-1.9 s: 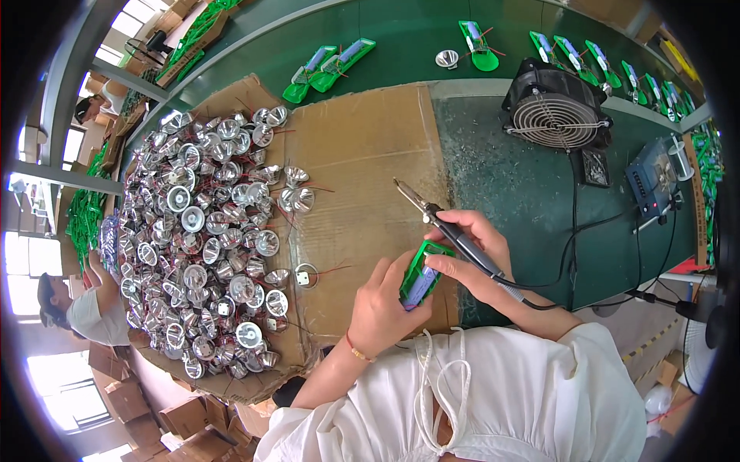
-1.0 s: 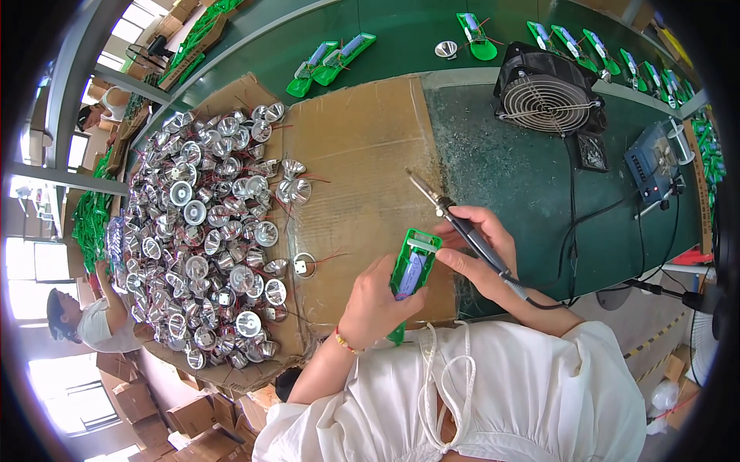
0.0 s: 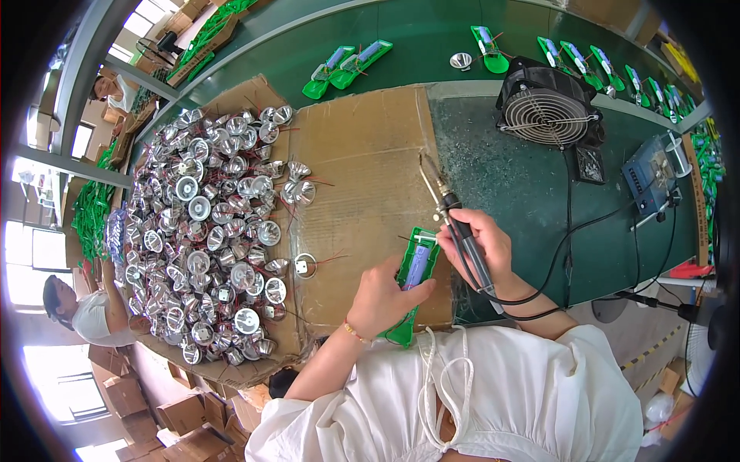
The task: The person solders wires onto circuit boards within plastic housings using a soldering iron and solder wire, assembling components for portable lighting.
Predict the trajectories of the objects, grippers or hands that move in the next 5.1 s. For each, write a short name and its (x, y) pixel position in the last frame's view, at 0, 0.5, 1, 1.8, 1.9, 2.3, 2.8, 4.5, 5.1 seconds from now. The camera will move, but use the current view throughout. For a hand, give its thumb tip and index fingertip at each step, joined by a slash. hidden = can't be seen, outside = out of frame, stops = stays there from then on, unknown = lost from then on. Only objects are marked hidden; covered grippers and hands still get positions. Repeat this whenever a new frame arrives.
soldering iron with solder feeder: (462, 234) (447, 248) (463, 231) (455, 233) (459, 231) (471, 234) (461, 237) (466, 225) (462, 230)
green plastic housing with battery: (416, 271) (417, 275) (422, 266) (423, 261) (423, 263) (429, 280) (430, 280) (430, 271) (427, 274)
left hand: (432, 282)/(406, 278) (433, 283)/(410, 274) (434, 281)/(407, 270) (440, 275)/(407, 263) (437, 277)/(406, 264) (438, 294)/(414, 274) (439, 288)/(402, 286) (411, 221)/(404, 217) (407, 229)/(402, 226)
right hand: (445, 234)/(455, 212) (450, 256)/(440, 249) (445, 237)/(451, 214) (450, 231)/(447, 215) (446, 230)/(452, 208) (444, 228)/(438, 217) (445, 225)/(438, 231) (436, 248)/(454, 205) (433, 255)/(450, 211)

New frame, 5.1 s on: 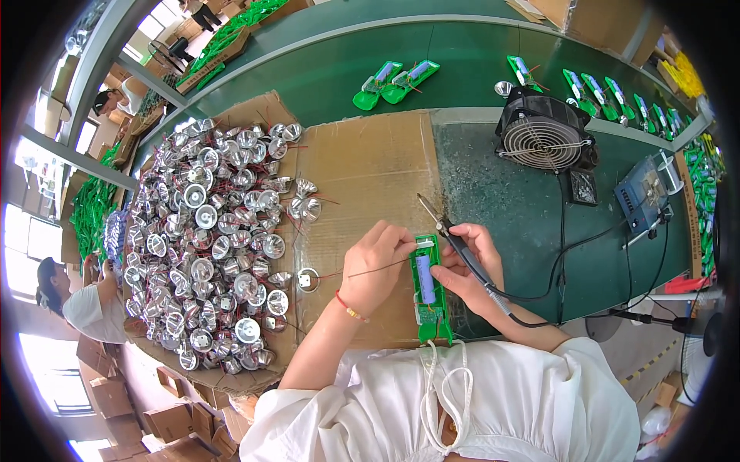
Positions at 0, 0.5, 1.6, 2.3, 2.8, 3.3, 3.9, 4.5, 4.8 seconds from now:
soldering iron with solder feeder: (461, 248) (461, 251) (457, 253) (474, 239) (506, 260) (471, 288) (464, 288) stops
green plastic housing with battery: (429, 289) (428, 287) (423, 294) (398, 260) (393, 236) stops
left hand: (409, 247)/(405, 243) (411, 247)/(408, 241) (410, 247)/(410, 239) (387, 214)/(384, 212) (329, 254)/(324, 245) (376, 274)/(375, 272) (391, 270)/(388, 271) stops
right hand: (433, 272)/(451, 231) (434, 272)/(451, 232) (429, 272)/(447, 233) (448, 257)/(465, 222) (485, 259)/(494, 242) (454, 294)/(462, 279) (450, 291)/(458, 281) (453, 288)/(461, 278) (453, 279)/(459, 274)

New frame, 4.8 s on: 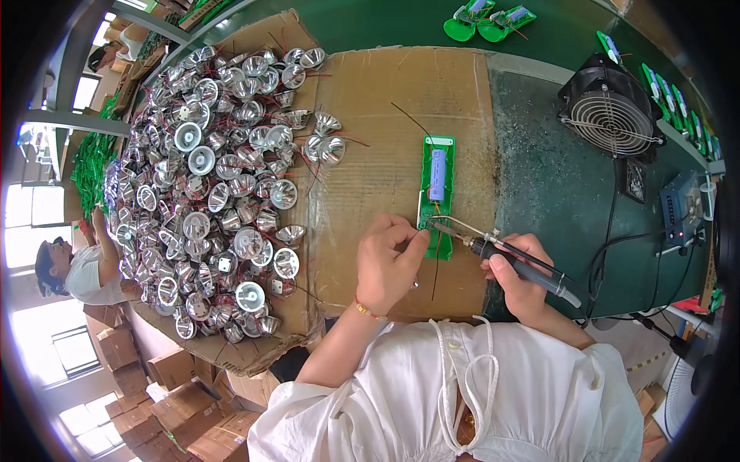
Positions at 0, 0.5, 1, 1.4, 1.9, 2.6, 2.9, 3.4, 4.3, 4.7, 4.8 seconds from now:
soldering iron with solder feeder: (506, 260) (510, 259) (555, 239) (550, 244) (549, 241) (551, 243) (553, 231) (558, 223) (491, 235) (494, 226) (496, 225)
green plastic housing with battery: (436, 196) (436, 196) (434, 178) (395, 8) outside stops
green plastic housing with battery: (468, 17) (468, 17) (468, 17) (468, 17) outside (496, 15) (410, 115) (401, 162) stops
green plastic housing with battery: (505, 23) (505, 23) (505, 23) (505, 23) (505, 23) (537, 27) (467, 120) (456, 162) stops
silver LED reflector cup with wires: hidden hidden (426, 277) (384, 47) (415, 28) stops
silver LED reflector cup with wires: hidden hidden hidden hidden hidden hidden hidden hidden (362, 183) (347, 172) (343, 174)
left hand: (423, 232)/(417, 235) (420, 232)/(415, 237) (413, 222)/(410, 225) (375, 29)/(370, 31) (487, 38)/(484, 31) (485, 50)/(480, 52) (419, 165)/(414, 158) (343, 144)/(339, 133) (391, 212)/(384, 213) (385, 206)/(382, 207) (382, 211)/(380, 212)
right hand: (495, 255)/(501, 249) (504, 256)/(509, 247) (542, 232)/(548, 227) (528, 235)/(539, 230) (528, 232)/(539, 226) (528, 233)/(537, 227) (541, 223)/(547, 219) (552, 215)/(553, 212) (473, 231)/(484, 223) (472, 222)/(483, 213) (474, 220)/(484, 213)

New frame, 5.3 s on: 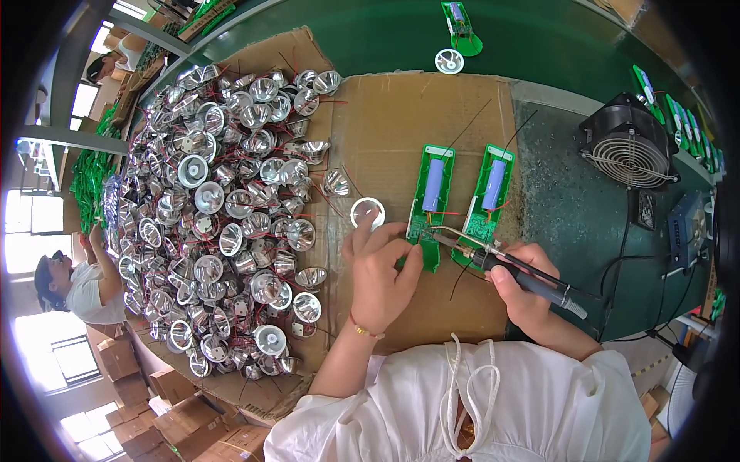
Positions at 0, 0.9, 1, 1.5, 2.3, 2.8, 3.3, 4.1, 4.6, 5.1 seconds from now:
soldering iron with solder feeder: (516, 274) (517, 280) (518, 276) (510, 268) (537, 272) (547, 275) (514, 271) (520, 269) (525, 267) (580, 264)
green plastic housing with battery: (430, 206) (430, 206) (430, 206) (430, 206) (430, 206) (430, 206) (430, 206) (430, 206) (430, 206) (431, 70)
silver LED reflector cup with wires: hidden hidden hidden hidden hidden hidden (414, 287) (417, 286) (416, 284) (450, 131)
right hand: (493, 268)/(502, 260) (496, 278)/(508, 265) (497, 274)/(507, 264) (491, 260)/(498, 256) (528, 264)/(532, 258) (537, 270)/(542, 264) (494, 267)/(501, 260) (502, 260)/(509, 253) (505, 263)/(512, 255) (566, 255)/(571, 249)

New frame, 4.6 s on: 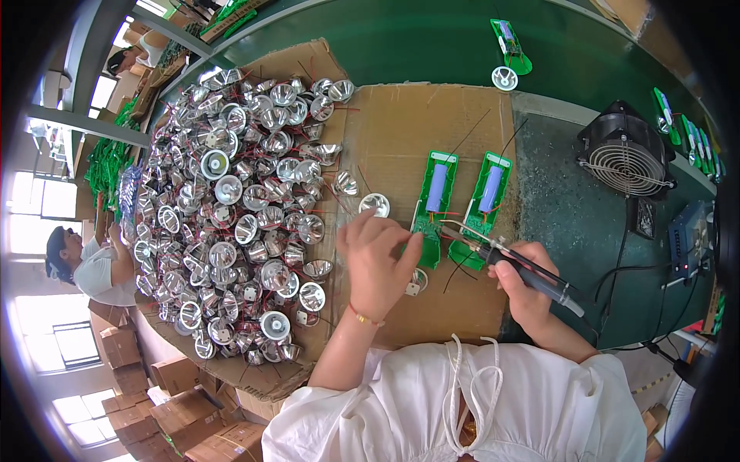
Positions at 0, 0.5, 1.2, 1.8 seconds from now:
soldering iron with solder feeder: (518, 268) (573, 267) (571, 267) (549, 295)
green plastic housing with battery: (434, 207) (434, 84) (433, 39) (433, 39)
silver LED reflector cup with wires: (415, 281) (451, 139) (447, 72) (447, 72)
left hand: (413, 237)/(406, 239) (415, 107)/(407, 108) (363, 179)/(341, 193) (446, 246)/(441, 249)
right hand: (499, 262)/(506, 256) (559, 258)/(565, 253) (558, 261)/(563, 257) (531, 288)/(538, 279)

